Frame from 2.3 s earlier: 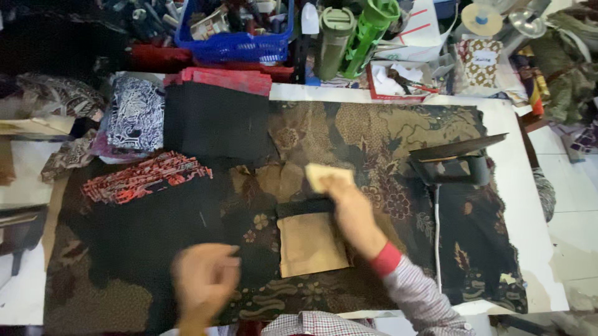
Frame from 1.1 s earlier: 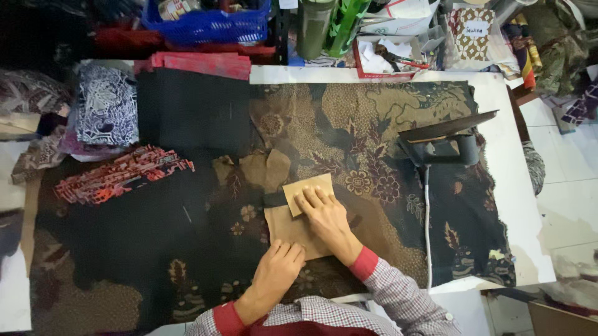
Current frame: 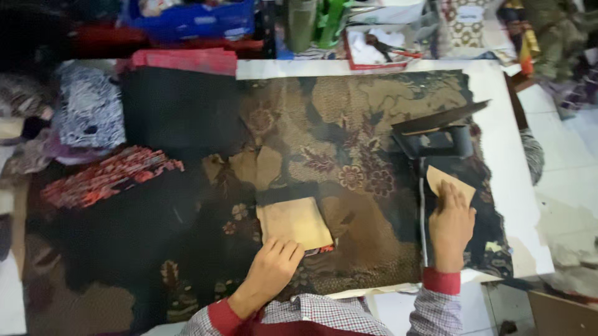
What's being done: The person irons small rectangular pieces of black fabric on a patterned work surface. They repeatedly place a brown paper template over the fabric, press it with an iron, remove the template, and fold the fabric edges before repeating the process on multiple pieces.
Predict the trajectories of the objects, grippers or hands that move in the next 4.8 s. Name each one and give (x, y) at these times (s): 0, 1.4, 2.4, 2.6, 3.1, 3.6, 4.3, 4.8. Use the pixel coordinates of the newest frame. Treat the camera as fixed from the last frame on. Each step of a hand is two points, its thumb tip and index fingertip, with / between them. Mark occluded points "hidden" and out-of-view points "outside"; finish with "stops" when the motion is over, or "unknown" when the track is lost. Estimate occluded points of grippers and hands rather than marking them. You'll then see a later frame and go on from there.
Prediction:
black fabric piece with red patterned trim: (291, 195) (286, 218) (296, 216) (295, 224) (287, 217) (284, 217) (275, 213) (270, 213)
electric clothes iron: (435, 132) (435, 132) (435, 132) (435, 132) (435, 132) (416, 113) (410, 139) (362, 211)
left hand: (294, 259)/(297, 246) (259, 262)/(266, 251) (262, 226)/(257, 216) (258, 221)/(254, 219) (253, 196)/(244, 203) (254, 196)/(250, 197) (243, 196)/(242, 196) (243, 198)/(240, 199)
right hand: (439, 202)/(443, 180) (334, 246)/(323, 231) (342, 212)/(336, 208) (322, 188)/(319, 185) (425, 162)/(453, 161) (422, 119)/(436, 116) (404, 156)/(420, 143) (328, 215)/(342, 209)

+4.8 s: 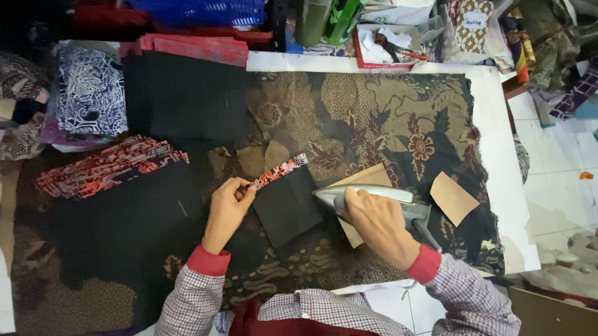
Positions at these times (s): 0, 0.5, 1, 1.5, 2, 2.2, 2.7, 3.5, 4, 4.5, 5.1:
black fabric piece with red patterned trim: (290, 203) (290, 205) (294, 204) (295, 206) (300, 168) (305, 138) (305, 116) (304, 120) (305, 118) (305, 113) (301, 109)
electric clothes iron: (376, 206) (382, 217) (449, 125) stops
left hand: (253, 187)/(250, 188) (253, 188)/(249, 189) (255, 186)/(252, 186) (257, 190)/(256, 182) (270, 143)/(264, 140) (277, 102)/(270, 102) (276, 78)/(268, 75) (278, 148)/(278, 136) (286, 145)/(278, 136) (284, 136)/(278, 133) (280, 138)/(281, 135)
right hand: (341, 209)/(356, 204) (353, 219)/(362, 217) (456, 129)/(456, 127) (387, 162)/(390, 163) (321, 123)/(320, 126) (331, 99)/(331, 99) (332, 77)/(332, 72) (333, 150)/(331, 138) (335, 136)/(331, 130) (335, 137)/(332, 129) (338, 133)/(336, 129)

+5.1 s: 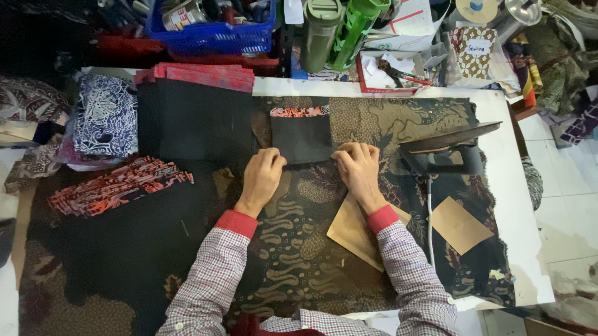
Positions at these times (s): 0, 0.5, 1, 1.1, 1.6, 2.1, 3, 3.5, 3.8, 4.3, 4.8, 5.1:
large brown paper template: (361, 231) (361, 231) (361, 231) (361, 231) (361, 231) (361, 231) (361, 231) (361, 231) (361, 231) (361, 231) (369, 231) (374, 233)
black fabric piece with red patterned trim: (302, 136) (301, 139) (301, 138) (301, 138) (305, 139) (304, 143) (299, 143) (307, 148) stops
black fabric piece with red patterned trim: hidden hidden hidden hidden hidden hidden hidden hidden hidden hidden (149, 238) (245, 235)
left hand: (281, 164)/(282, 161) (285, 162)/(290, 147) (293, 167)/(288, 143) (293, 165)/(288, 143) (293, 169)/(285, 143) (277, 145)/(269, 129) (275, 115)/(270, 105) (303, 137)/(288, 112) (269, 175)/(265, 160) (149, 201)/(144, 196) (155, 215)/(149, 209) (244, 215)/(243, 210)
right hand: (338, 159)/(335, 155) (330, 157)/(326, 143) (309, 155)/(323, 126) (320, 147)/(330, 126) (326, 108)/(330, 114) (326, 115)/(335, 111) (307, 136)/(323, 111) (308, 135)/(321, 110) (312, 134)/(328, 103) (369, 221)/(380, 186) (380, 242)/(397, 206) (392, 234)/(405, 213)

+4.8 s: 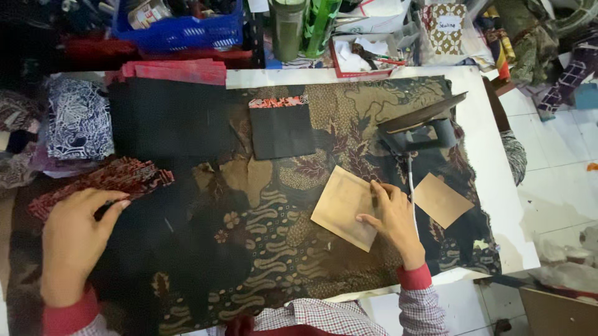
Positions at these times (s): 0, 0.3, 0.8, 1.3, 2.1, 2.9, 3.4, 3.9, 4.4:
large brown paper template: (349, 207) (354, 209) (382, 193) (310, 229) (296, 223) stops
black fabric piece with red patterned trim: (126, 224) (219, 215) (293, 216) (287, 190) stops
left hand: (127, 200)/(121, 194) (211, 193)/(208, 188) (308, 256)/(310, 248) (253, 227)/(246, 216) (280, 259)/(271, 214) (277, 264)/(268, 218) (276, 268)/(266, 217) stops
right hand: (360, 218)/(375, 182) (371, 209)/(383, 188) (424, 196)/(418, 185) (288, 214)/(276, 209) (324, 241)/(328, 218) (326, 246)/(322, 223) stops

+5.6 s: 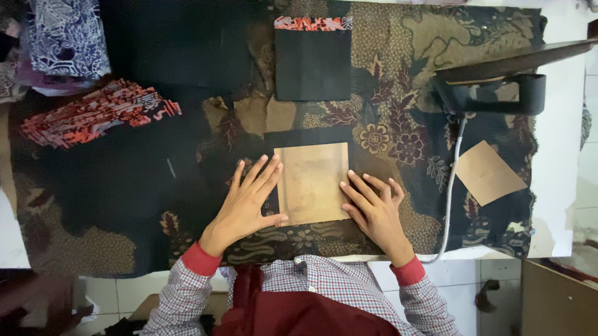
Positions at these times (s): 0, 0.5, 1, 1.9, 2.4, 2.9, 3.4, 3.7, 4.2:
left hand: (288, 221)/(280, 165) (289, 221)/(281, 164) (290, 222)/(281, 164) (288, 224)/(280, 166) (286, 227)/(280, 166) (295, 221)/(289, 169) (318, 214)/(332, 174) (328, 205)/(346, 177) (331, 203)/(345, 183)
right hand: (343, 208)/(343, 183) (345, 208)/(345, 183) (345, 207)/(345, 184) (343, 208)/(343, 184) (344, 208)/(343, 184) (344, 208)/(344, 185) (356, 203)/(362, 181) (360, 215)/(373, 195) (351, 216)/(367, 204)

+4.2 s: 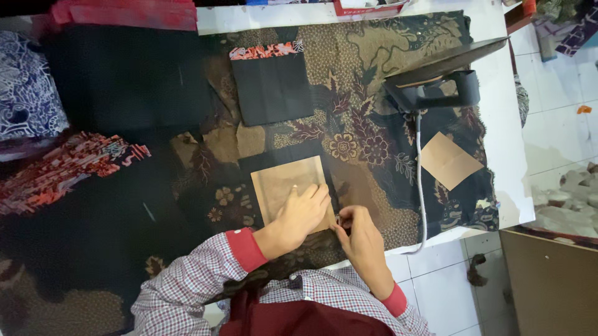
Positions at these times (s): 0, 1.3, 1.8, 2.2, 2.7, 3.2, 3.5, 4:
electric clothes iron: (437, 79) (437, 79) (380, 192) (356, 233) (347, 215) (328, 184) (331, 196) (359, 195)
left hand: (313, 217)/(322, 196) (307, 217)/(325, 198) (305, 217)/(324, 197) (308, 218)/(322, 199) (297, 218)/(307, 185) (292, 208)/(301, 177) (292, 211)/(303, 182) (298, 213)/(318, 178)
right hand: (333, 225)/(346, 211) (416, 132)/(454, 115) (386, 182)/(400, 176) (357, 229)/(377, 225) (345, 205)/(366, 209) (330, 173)/(351, 173) (331, 187)/(351, 187) (367, 182)/(384, 179)

